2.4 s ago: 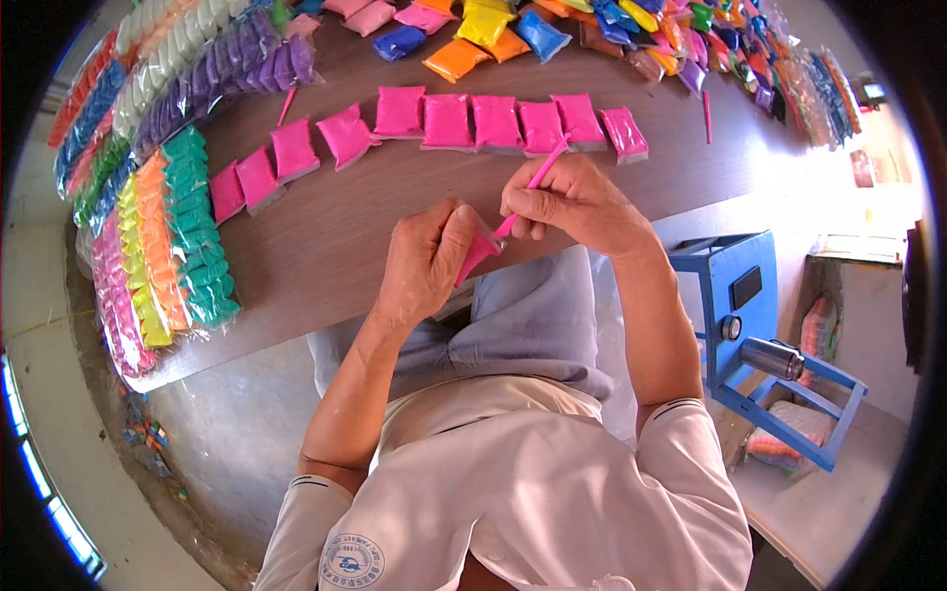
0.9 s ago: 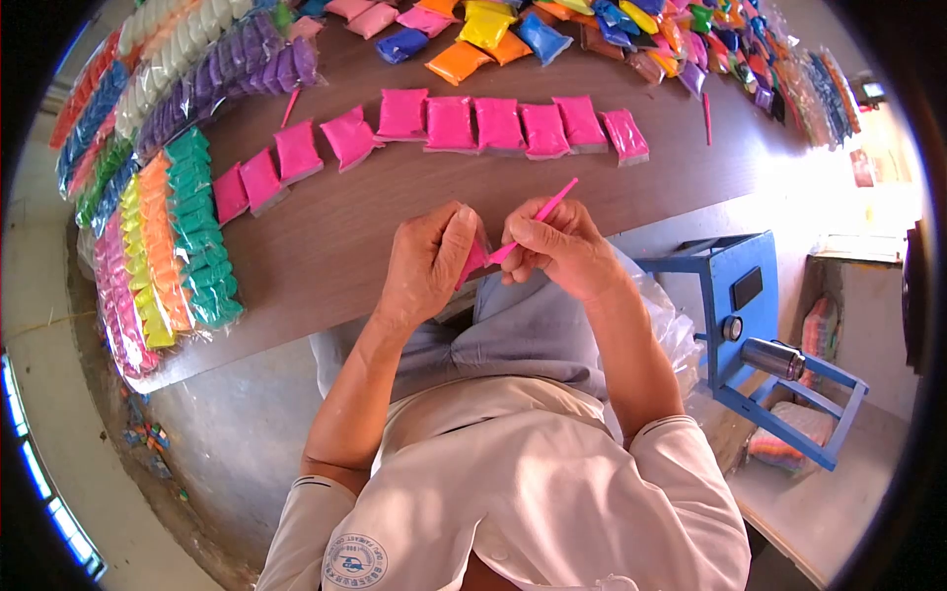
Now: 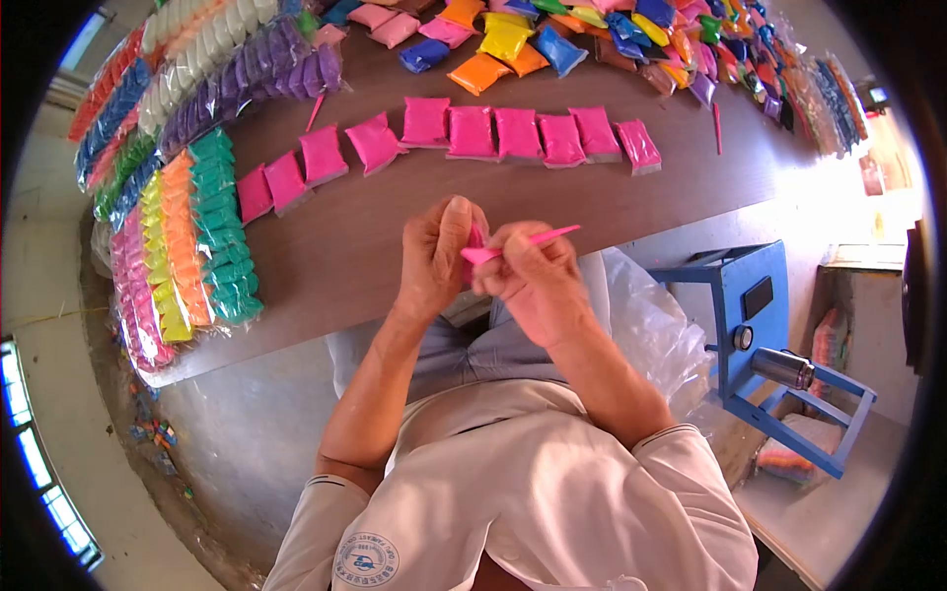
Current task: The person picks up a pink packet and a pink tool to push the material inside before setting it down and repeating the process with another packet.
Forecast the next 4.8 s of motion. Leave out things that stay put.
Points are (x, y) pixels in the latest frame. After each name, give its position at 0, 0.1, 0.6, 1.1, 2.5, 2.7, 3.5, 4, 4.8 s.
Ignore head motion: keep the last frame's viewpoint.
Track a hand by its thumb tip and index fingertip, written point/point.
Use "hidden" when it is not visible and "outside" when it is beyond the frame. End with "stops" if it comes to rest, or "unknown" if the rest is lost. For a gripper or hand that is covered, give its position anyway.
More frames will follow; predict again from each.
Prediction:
pink clay packet: (473, 248) (482, 254) (490, 252) (493, 250) (503, 223) (505, 222) (415, 223) (374, 222) (376, 219)
pink plastic sculpting tool: (519, 242) (557, 229) (590, 235) (530, 236) (712, 131) stops
left hand: (454, 196)/(480, 233) (464, 201)/(487, 239) (477, 202)/(496, 241) (486, 205)/(498, 237) (511, 236)/(498, 233) (511, 239)/(498, 230) (469, 282)/(466, 298) (478, 300)/(473, 303) (467, 322)/(460, 317)
right hand: (523, 243)/(499, 243) (560, 223)/(537, 219) (597, 225)/(569, 221) (520, 240)/(522, 242) (641, 146)/(654, 132) (642, 134)/(652, 119) (403, 216)/(431, 215) (356, 246)/(353, 201) (362, 225)/(351, 189)

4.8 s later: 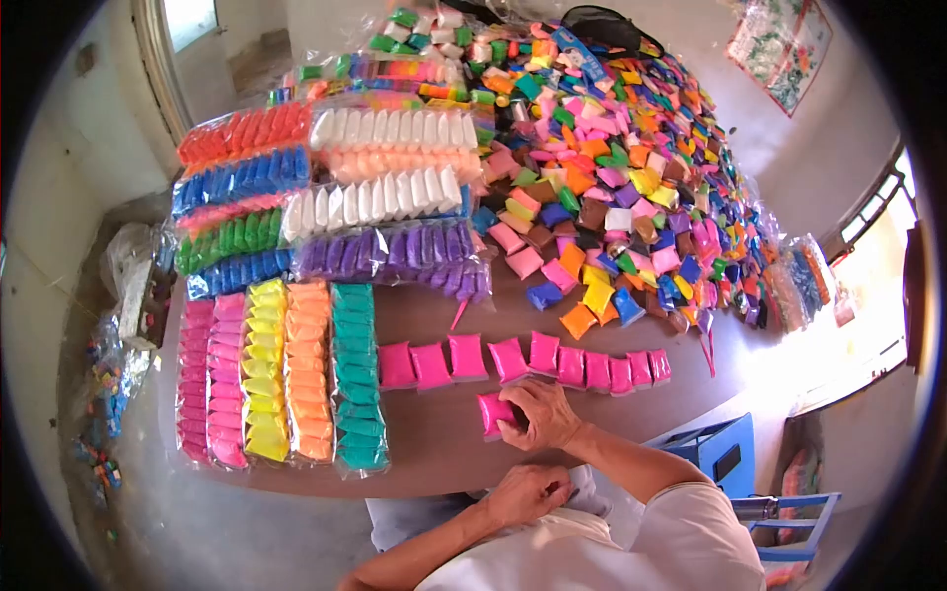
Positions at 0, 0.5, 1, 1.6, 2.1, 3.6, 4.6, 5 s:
clear plastic bag with blue header: (580, 56) (580, 56) (580, 56) (580, 56) (580, 56) (587, 88) (552, 85) (552, 85)
left hand: (570, 490)/(562, 487) (572, 481)/(568, 478) (457, 429)/(451, 443) (454, 431)/(451, 445) (455, 430)/(453, 442) (458, 428)/(455, 439) (456, 436)/(451, 447) (460, 420)/(455, 433)
right hand: (503, 422)/(504, 396) (494, 423)/(502, 403) (527, 152)/(524, 143) (488, 151)/(490, 131) (537, 137)/(533, 120) (636, 132)/(633, 131) (537, 131)/(543, 131) (533, 122)/(542, 116)

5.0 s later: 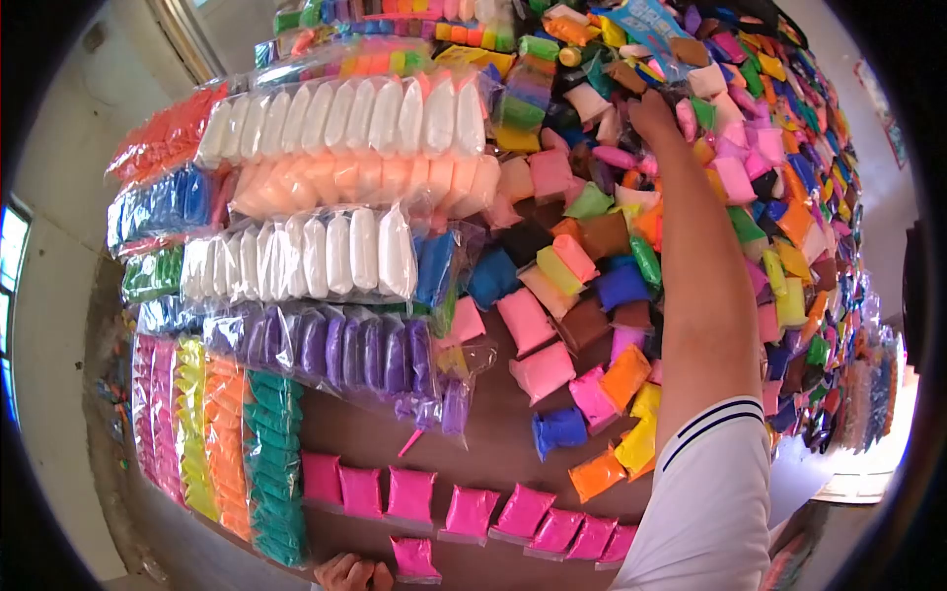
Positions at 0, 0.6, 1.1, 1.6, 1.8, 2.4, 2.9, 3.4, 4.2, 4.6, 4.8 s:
pink clay packet: hidden hidden hidden (729, 375) outside outside outside outside outside (404, 569) (400, 578)
left hand: (384, 562)/(372, 576) (383, 563)/(375, 568) (382, 566)/(371, 583) (363, 573)/(363, 579) outside outside outside outside outside stops
right hand: (621, 97)/(635, 90) (612, 93)/(621, 84) (601, 113)/(601, 88) (805, 392)/(757, 291) outside outside outside outside outside/(451, 590) (401, 574)/(404, 559) (397, 585)/(406, 570)

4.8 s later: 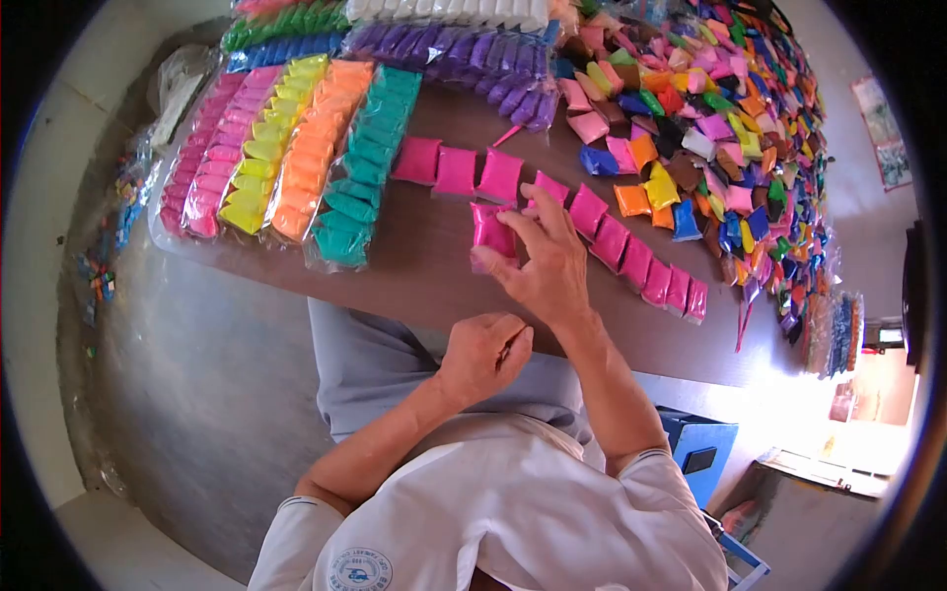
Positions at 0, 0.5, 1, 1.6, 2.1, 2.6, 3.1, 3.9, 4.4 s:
pink clay packet: (488, 242) (488, 242) (508, 266) (538, 248) (545, 268) stops
pink clay packet: (496, 233) (488, 233) (515, 243) (538, 244) (547, 265) (548, 259) (559, 273) (623, 326) (610, 319)
left hand: (525, 332)/(518, 337) (526, 339)/(521, 338) (526, 342)/(520, 343) (524, 342)/(521, 341) (523, 314)/(515, 323) (529, 319)/(518, 321) (534, 317)/(522, 320) (623, 339)/(607, 333) (618, 325)/(599, 327)
right hand: (488, 250)/(508, 215) (480, 278)/(490, 215) (516, 252)/(521, 223) (549, 240)/(541, 226) (566, 257)/(554, 254) (551, 263)/(572, 230) (547, 286)/(563, 256) (633, 329)/(630, 318) (764, 345)/(765, 343)

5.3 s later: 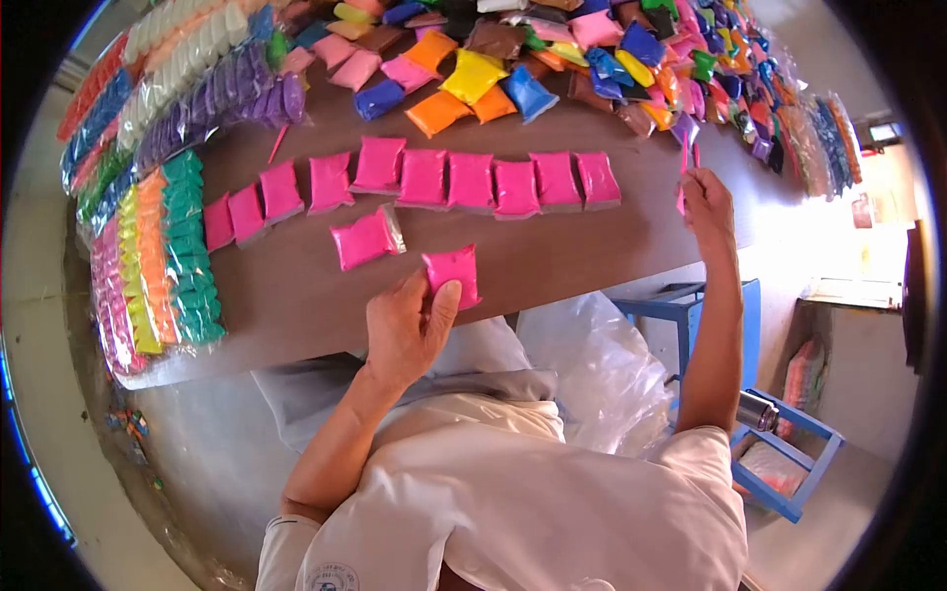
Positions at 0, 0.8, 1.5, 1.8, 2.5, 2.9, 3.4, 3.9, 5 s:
pink plastic sculpting tool: (684, 177) (529, 280) (535, 277) (542, 275) (536, 263) (525, 287) (521, 299) (522, 277) (519, 311)
pink clay packet: (453, 276) (463, 285) (466, 283) (470, 280) (471, 280) (471, 280) (471, 280) (469, 280) (454, 296)
left hand: (458, 283)/(439, 300) (464, 294)/(440, 308) (465, 284)/(442, 299) (470, 282)/(445, 296) (467, 279)/(445, 296) (470, 281)/(447, 296) (469, 282)/(447, 298) (467, 283)/(444, 299) (452, 301)/(447, 282)
right hand: (682, 183)/(681, 180) (502, 279)/(503, 268) (517, 273)/(508, 268) (514, 275)/(514, 265) (521, 258)/(519, 250) (507, 279)/(502, 269) (519, 294)/(506, 270) (517, 276)/(506, 255) (502, 295)/(490, 288)

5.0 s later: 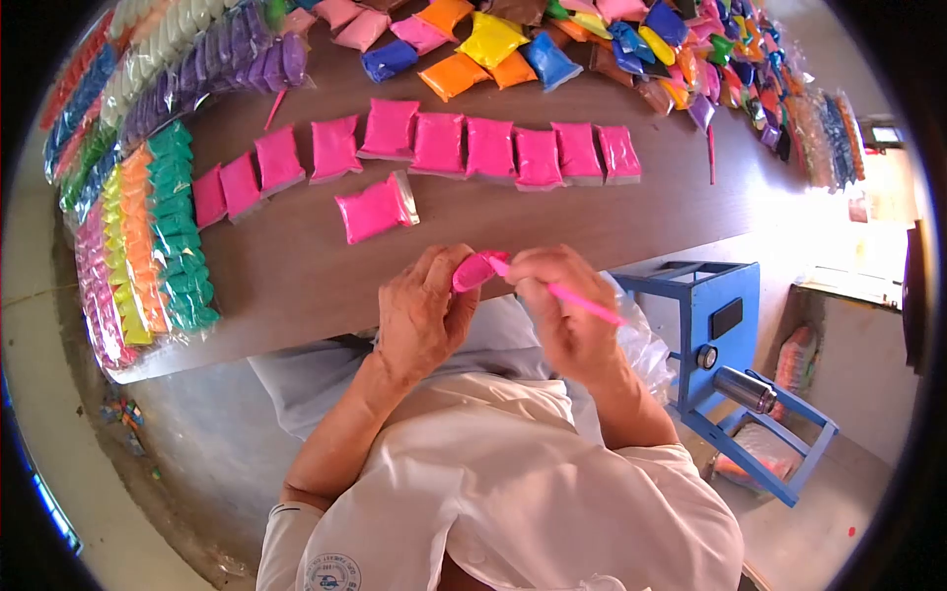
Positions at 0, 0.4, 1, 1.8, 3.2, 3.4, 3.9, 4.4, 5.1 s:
pink plastic sculpting tool: (555, 290) (540, 296) (532, 295) (511, 275) (509, 277) (535, 276) (549, 266) (555, 274) (558, 267)
pink clay packet: (475, 272) (479, 269) (471, 266) (425, 270) (446, 279) (477, 273) (469, 267) (482, 277) (485, 276)
left hand: (471, 277)/(468, 256) (467, 279)/(467, 256) (468, 276)/(462, 253) (409, 257)/(425, 298) (420, 254)/(457, 286) (438, 252)/(461, 295) (471, 274)/(458, 281) (489, 287)/(464, 290) (489, 283)/(471, 279)
right hand: (534, 272)/(522, 264) (512, 285)/(506, 272) (510, 274)/(506, 261) (474, 256)/(464, 246) (469, 258)/(464, 234) (503, 255)/(504, 239) (522, 248)/(524, 216) (529, 256)/(526, 236) (536, 243)/(536, 233)

